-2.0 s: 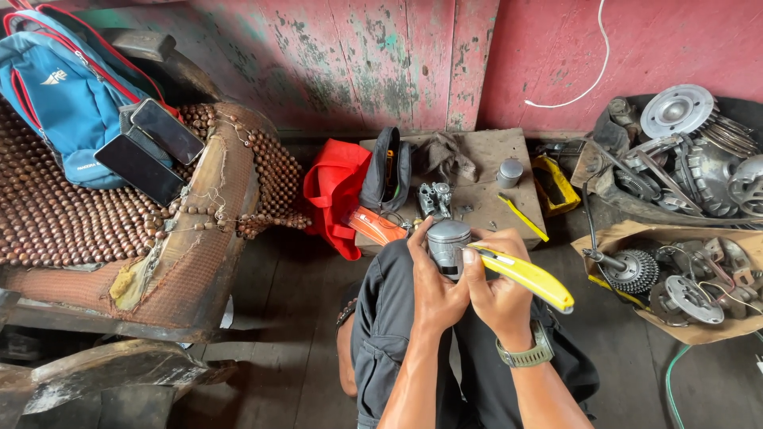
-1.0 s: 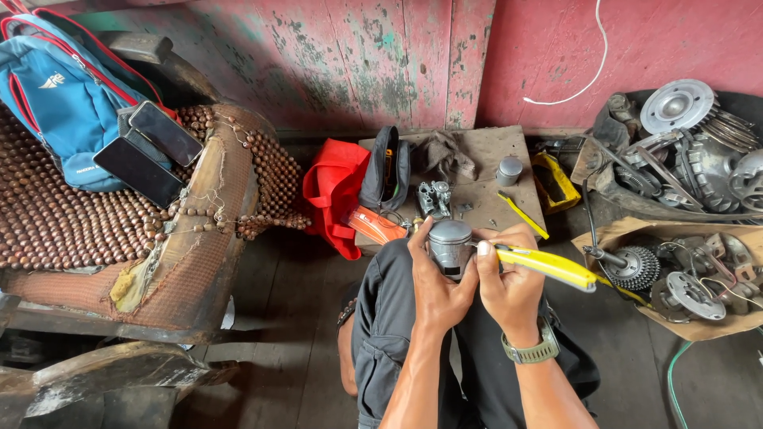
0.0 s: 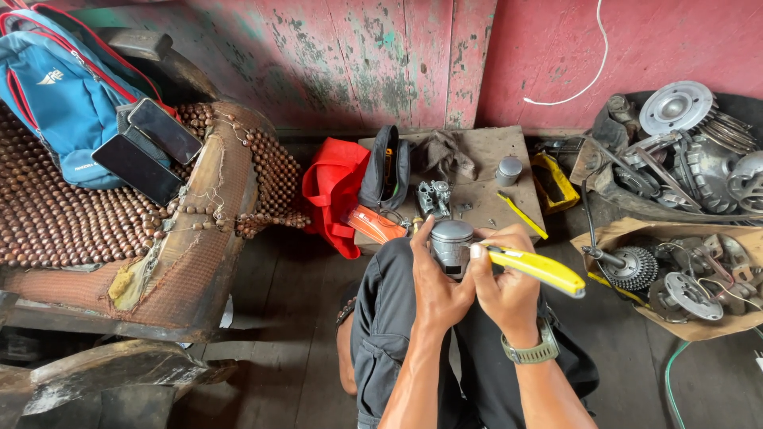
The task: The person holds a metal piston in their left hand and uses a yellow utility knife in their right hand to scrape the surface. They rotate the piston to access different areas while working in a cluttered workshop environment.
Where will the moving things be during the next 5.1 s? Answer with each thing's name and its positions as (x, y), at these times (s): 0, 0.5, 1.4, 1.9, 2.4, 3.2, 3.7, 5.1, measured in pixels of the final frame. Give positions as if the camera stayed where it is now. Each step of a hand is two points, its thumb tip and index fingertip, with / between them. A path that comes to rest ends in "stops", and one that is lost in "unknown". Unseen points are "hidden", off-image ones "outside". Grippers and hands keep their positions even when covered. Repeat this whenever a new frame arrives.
yellow utility knife: (533, 267) (531, 268) (533, 267) (525, 271) (525, 269) (549, 257) (532, 267) (513, 281)
right hand: (476, 246)/(482, 250) (476, 247)/(482, 249) (478, 246)/(482, 250) (471, 248)/(477, 250) (469, 247)/(477, 251) (485, 242)/(475, 242) (473, 245)/(476, 244) (459, 249)/(470, 245)

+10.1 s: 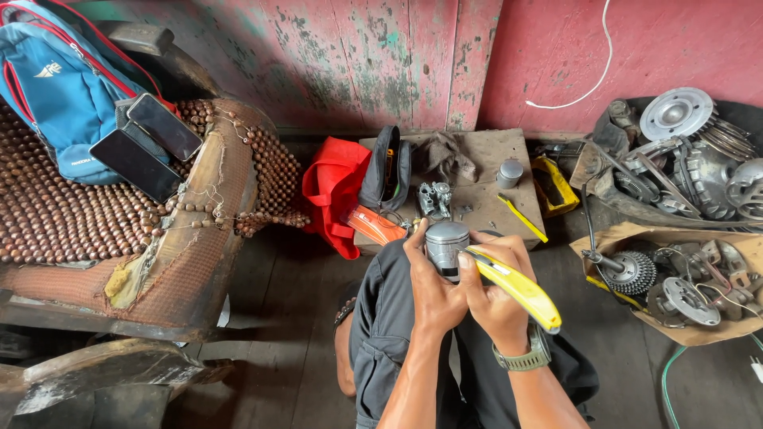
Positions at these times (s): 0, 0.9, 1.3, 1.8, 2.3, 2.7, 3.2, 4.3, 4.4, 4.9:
yellow utility knife: (517, 285) (526, 284) (520, 286) (523, 285) (523, 285) (532, 281) stops
right hand: (462, 253)/(472, 252) (472, 252)/(480, 250) (465, 253)/(475, 251) (468, 252)/(478, 250) (468, 252)/(477, 251) (478, 248)/(485, 249) (479, 249)/(486, 249) (479, 249)/(483, 249) stops

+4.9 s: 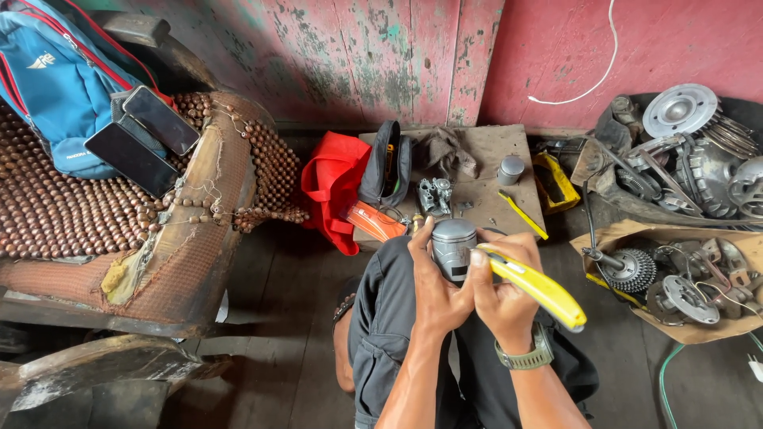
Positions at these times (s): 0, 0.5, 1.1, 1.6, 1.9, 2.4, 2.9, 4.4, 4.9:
gray metal piston: (453, 249) (454, 250) (455, 251) (453, 251) (454, 252) (457, 270) (458, 264) (451, 256) (450, 256)
yellow utility knife: (534, 284) (532, 285) (539, 287) (536, 289) (544, 288) (595, 312) (570, 303) (532, 299) (541, 298)
left hand: (482, 260)/(429, 221) (481, 262)/(429, 222) (482, 262)/(427, 220) (483, 261)/(428, 222) (484, 263)/(427, 222) (484, 288)/(429, 231) (488, 279)/(432, 226) (483, 268)/(425, 224) (484, 268)/(424, 225)
right hand: (477, 252)/(482, 251) (474, 253)/(482, 250) (479, 253)/(484, 251) (478, 255)/(486, 252) (480, 255)/(483, 254) (528, 278)/(512, 270) (502, 273)/(499, 263) (473, 267)/(481, 251) (485, 263)/(490, 253)

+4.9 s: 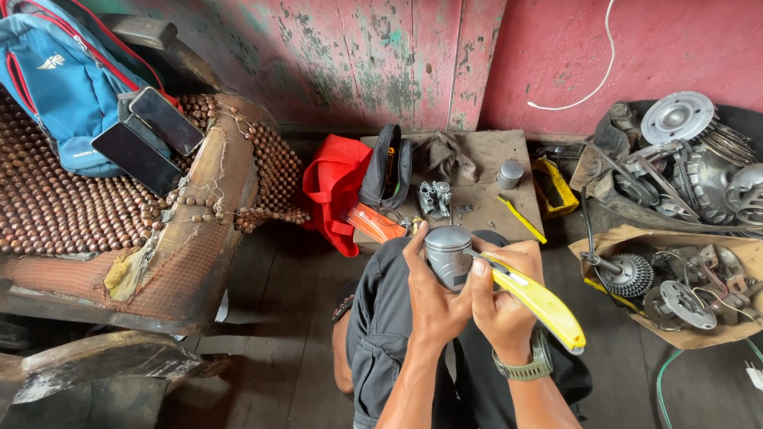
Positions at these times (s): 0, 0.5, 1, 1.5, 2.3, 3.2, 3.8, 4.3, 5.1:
yellow utility knife: (535, 298) (540, 296) (550, 298) (573, 307) (550, 270) (531, 275) (519, 281) (523, 280) (529, 279)
right hand: (482, 263)/(487, 254) (483, 260)/(487, 252) (485, 269)/(484, 255) (506, 275)/(501, 264) (485, 251)/(486, 253) (473, 251)/(475, 251) (463, 255)/(470, 251) (465, 254)/(472, 251) (470, 253)/(474, 251)

